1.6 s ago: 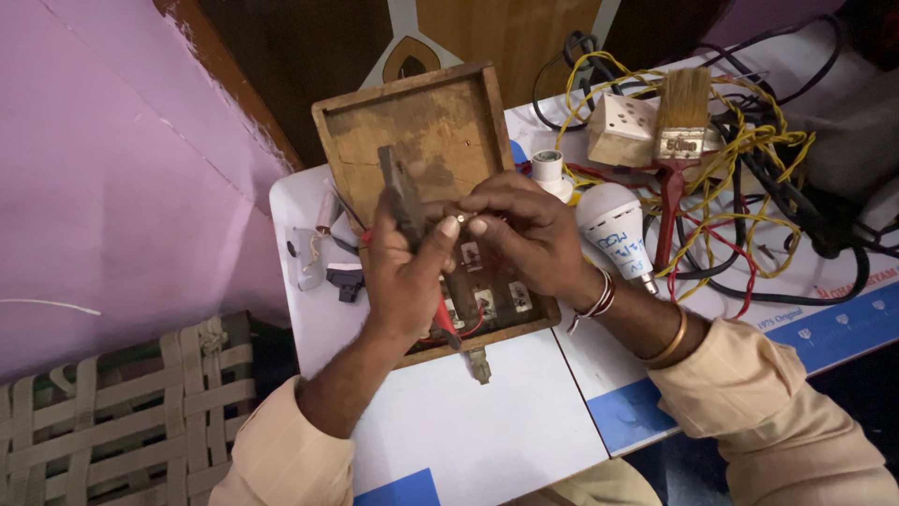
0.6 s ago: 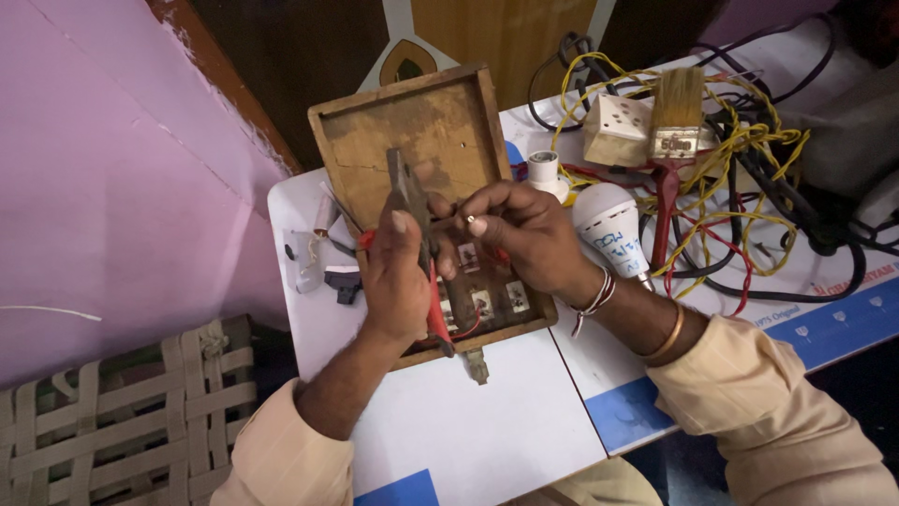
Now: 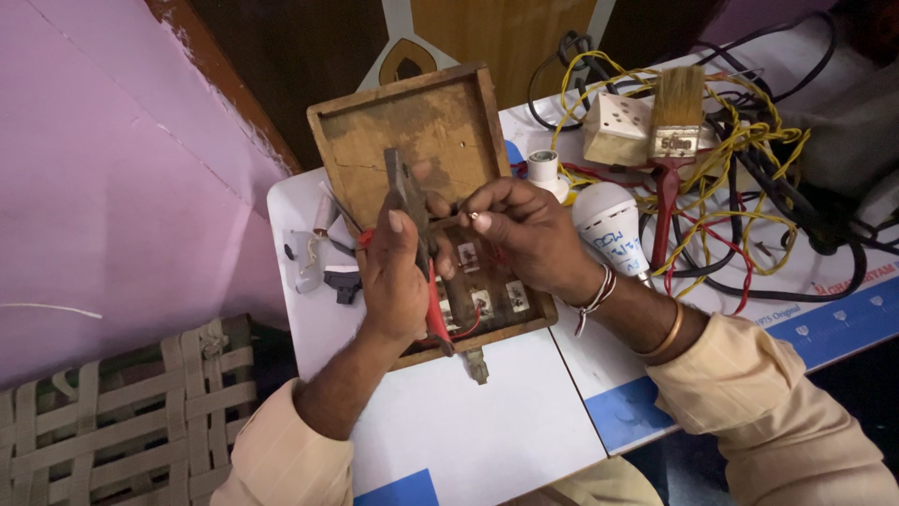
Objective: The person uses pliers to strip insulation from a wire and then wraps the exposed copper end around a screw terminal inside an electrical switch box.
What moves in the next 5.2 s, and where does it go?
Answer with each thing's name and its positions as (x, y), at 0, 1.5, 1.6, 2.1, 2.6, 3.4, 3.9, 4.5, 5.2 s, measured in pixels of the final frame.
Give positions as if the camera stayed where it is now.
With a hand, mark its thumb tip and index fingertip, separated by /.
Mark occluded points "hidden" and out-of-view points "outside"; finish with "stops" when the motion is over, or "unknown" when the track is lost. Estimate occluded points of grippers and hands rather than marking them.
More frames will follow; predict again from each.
red-handled pliers: (421, 249) (425, 249) (427, 248) (429, 248) (437, 256) (444, 263) (444, 263) (435, 263) (432, 262)
small brass terminal piece: (475, 216) (468, 214) (469, 213) (462, 217) (452, 210) hidden hidden hidden hidden
left hand: (391, 216)/(422, 172) (383, 210)/(434, 180) (385, 212)/(433, 179) (394, 207)/(449, 191) (407, 207)/(451, 205) (415, 214)/(455, 195) (418, 213)/(452, 195) (400, 208)/(446, 188) (405, 212)/(439, 190)
right hand: (480, 219)/(474, 213) (478, 216)/(469, 209) (480, 215)/(470, 206) (476, 218)/(466, 208) (465, 215)/(464, 205) (457, 209)/(452, 197) (466, 214)/(454, 201) (466, 228)/(456, 211) (463, 246)/(448, 223)

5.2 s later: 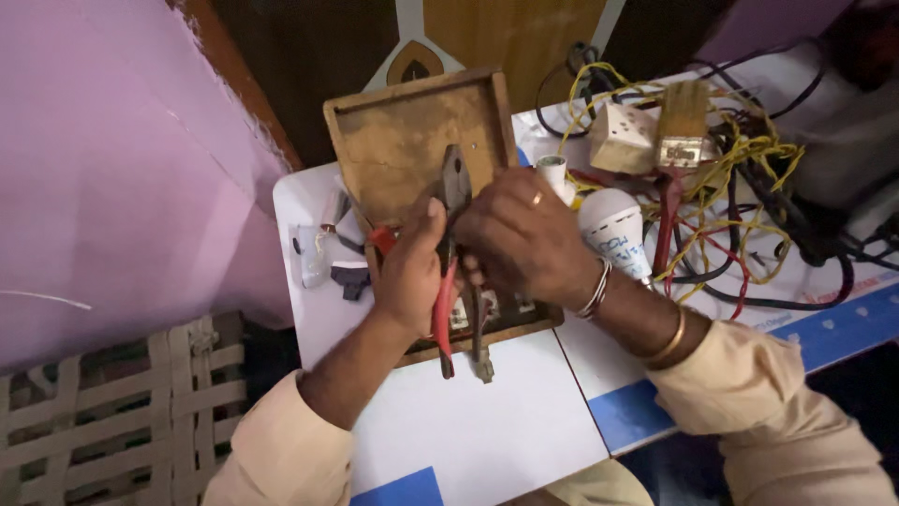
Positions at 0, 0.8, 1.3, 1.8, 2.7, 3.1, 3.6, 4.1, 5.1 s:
red-handled pliers: (454, 253) (458, 253) (457, 244) (457, 247) (463, 250) (472, 259) (465, 259) (472, 260) (453, 241)
small brass terminal piece: hidden hidden (510, 192) (507, 204) (489, 202) hidden hidden hidden (496, 200)
left hand: (431, 202)/(463, 183) (436, 203)/(470, 204) (429, 197)/(461, 166) (432, 200)/(464, 176) (438, 204)/(464, 175) (457, 215)/(487, 193) (448, 212)/(480, 196) (454, 214)/(486, 194) (426, 198)/(454, 165)
right hand: (485, 239)/(475, 215) (484, 226)/(478, 202) (520, 184)/(503, 195) (519, 192)/(504, 215) (500, 208)/(496, 204) (498, 220)/(494, 206) (489, 251)/(491, 231) (488, 219)/(490, 211) (512, 193)/(497, 208)

